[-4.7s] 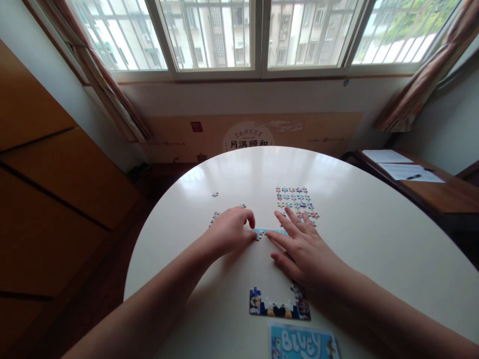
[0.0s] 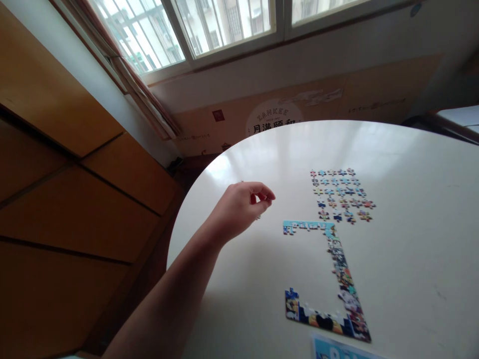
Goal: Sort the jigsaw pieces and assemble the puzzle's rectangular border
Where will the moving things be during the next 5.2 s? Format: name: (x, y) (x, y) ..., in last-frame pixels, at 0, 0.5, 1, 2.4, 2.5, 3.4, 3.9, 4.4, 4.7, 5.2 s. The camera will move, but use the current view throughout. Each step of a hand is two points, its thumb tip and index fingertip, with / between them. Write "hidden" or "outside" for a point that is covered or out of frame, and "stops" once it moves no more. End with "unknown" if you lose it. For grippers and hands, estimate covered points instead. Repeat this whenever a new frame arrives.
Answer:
pale blue edge jigsaw piece: (259, 216) (274, 224) (289, 233) stops
left hand: (270, 203)/(275, 204) (269, 199)/(280, 197) (288, 235)/(291, 235) (286, 239)/(292, 236) (284, 235)/(292, 233) (280, 224)/(287, 227) (283, 221)/(289, 218) (293, 228)/(297, 214) (293, 228)/(297, 215) (244, 169)/(244, 179)

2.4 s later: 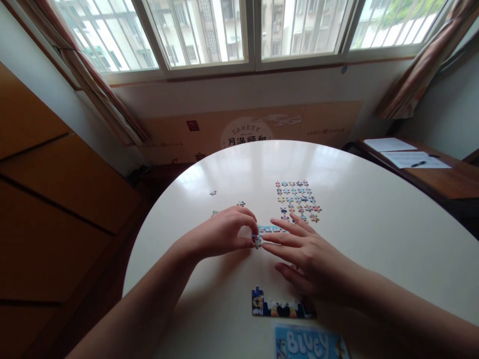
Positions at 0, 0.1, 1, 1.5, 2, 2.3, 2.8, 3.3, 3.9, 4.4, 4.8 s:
multicolored edge jigsaw piece: hidden hidden hidden hidden hidden hidden (214, 216) (214, 216) (213, 217) (218, 207) (255, 227)
left hand: (255, 245)/(260, 242) (253, 241)/(260, 239) (250, 232)/(257, 234) (253, 229)/(258, 226) (262, 234)/(265, 222) (262, 235)/(265, 223) (217, 182)/(217, 191) (207, 194)/(207, 197) (212, 220)/(214, 215) (221, 211)/(222, 206) (259, 229)/(254, 227)
right hand: (281, 263)/(259, 248) (276, 268)/(256, 249) (265, 279)/(253, 252) (289, 239)/(278, 232) (299, 243)/(296, 249) (300, 246)/(296, 251) (304, 241)/(295, 242) (306, 252)/(294, 254) (309, 254)/(294, 252) (304, 251)/(291, 250) (289, 244)/(279, 244)

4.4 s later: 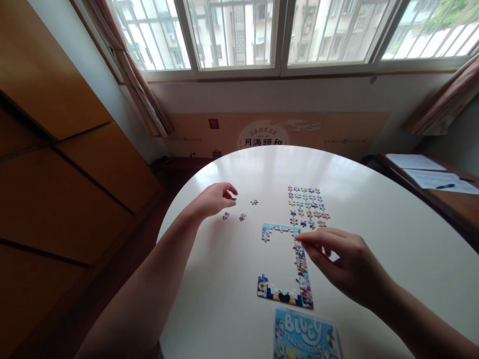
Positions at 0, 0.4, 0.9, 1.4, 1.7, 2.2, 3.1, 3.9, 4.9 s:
multicolored edge jigsaw piece: (234, 200) (267, 221) (278, 232) (275, 237) (272, 242) (267, 245) stops
left hand: (237, 204)/(237, 200) (269, 223)/(265, 221) (277, 231)/(278, 231) (271, 230)/(272, 229) (259, 220)/(258, 218) (267, 232)/(257, 228) (263, 236)/(264, 236) (266, 229)/(264, 223) (262, 208)/(260, 203)
right hand: (309, 246)/(297, 244) (295, 240)/(287, 239) (287, 236)/(284, 235) (284, 239)/(281, 240) (281, 242)/(279, 246) (275, 245)/(275, 250) (274, 248)/(271, 251) (299, 232)/(288, 226) (314, 229)/(304, 227)

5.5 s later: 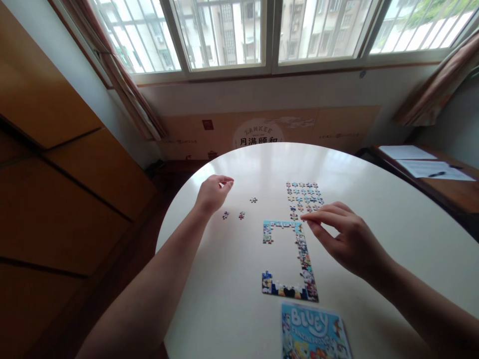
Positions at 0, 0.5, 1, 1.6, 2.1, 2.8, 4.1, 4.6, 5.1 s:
dark and white jigsaw piece: (254, 199) (255, 200) (255, 210) (279, 227) (272, 241) (266, 248) stops
left hand: (233, 183)/(234, 183) (255, 201)/(255, 202) (258, 212)/(259, 209) (279, 232)/(276, 228) (265, 225)/(262, 224) (264, 236)/(261, 233) (267, 241)/(261, 237) (265, 224)/(257, 221) (226, 180)/(221, 184)
right hand: (312, 223)/(303, 221) (309, 227)/(300, 227) (296, 234)/(288, 233) (286, 235)/(280, 237) (279, 244)/(276, 249) (273, 249)/(270, 254) (276, 251)/(272, 247) (290, 239)/(282, 239) (336, 216)/(326, 213)

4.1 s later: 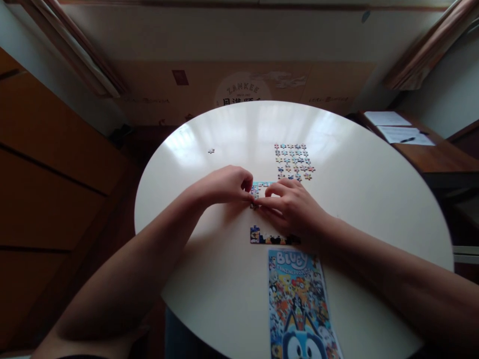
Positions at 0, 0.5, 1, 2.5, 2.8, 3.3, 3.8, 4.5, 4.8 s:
reddish edge jigsaw piece: hidden hidden (225, 180) (260, 191) (260, 197) (258, 208) (253, 212) stops
left hand: (251, 201)/(245, 198) (250, 184)/(241, 182) (204, 140)/(198, 145) (260, 191)/(258, 189) (259, 196)/(258, 193) (248, 200)/(239, 198) (246, 206)/(239, 203) (252, 211)/(240, 204) (251, 211)/(239, 204)
right hand: (260, 209)/(256, 206) (275, 196)/(266, 197) (322, 168)/(314, 165) (274, 196)/(268, 193) (267, 198)/(265, 200) (261, 207)/(260, 210) (259, 211)/(257, 214) (261, 215)/(256, 219) (261, 216)/(256, 218)

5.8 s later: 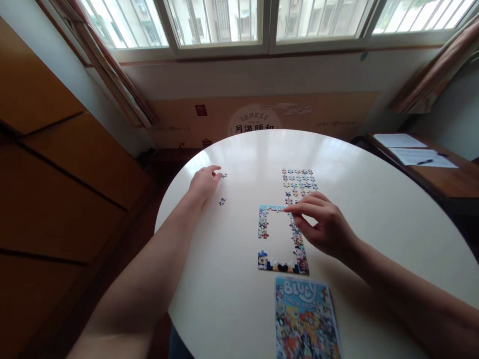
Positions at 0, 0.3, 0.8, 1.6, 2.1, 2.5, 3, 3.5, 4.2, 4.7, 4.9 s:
dark blue edge jigsaw piece: (222, 201) (222, 201) (222, 201) (222, 201) (222, 201) (223, 203) (249, 212) (273, 215) (273, 220) (269, 226) (269, 233)
pale patterned jigsaw piece: (223, 175) (223, 176) (227, 188) (229, 184) (223, 185) (223, 185) (223, 185) (223, 185) (223, 185) (223, 185) hidden
left hand: (219, 173)/(220, 170) (225, 175)/(226, 173) (225, 183)/(223, 181) (231, 184)/(231, 183) (216, 199)/(220, 195) (218, 207)/(222, 204) (243, 216)/(241, 214) (271, 217)/(264, 218) (269, 220)/(265, 225) (265, 223)/(261, 227) (244, 188)/(240, 191)
right hand: (294, 215)/(282, 216) (290, 224)/(277, 226) (290, 223)/(277, 225) (290, 224)/(279, 224) (294, 224)/(283, 225) (294, 224)/(282, 225) (286, 225)/(275, 225) (281, 220)/(279, 219) (281, 223)/(278, 224) (277, 228)/(276, 231) (274, 233)/(274, 237)

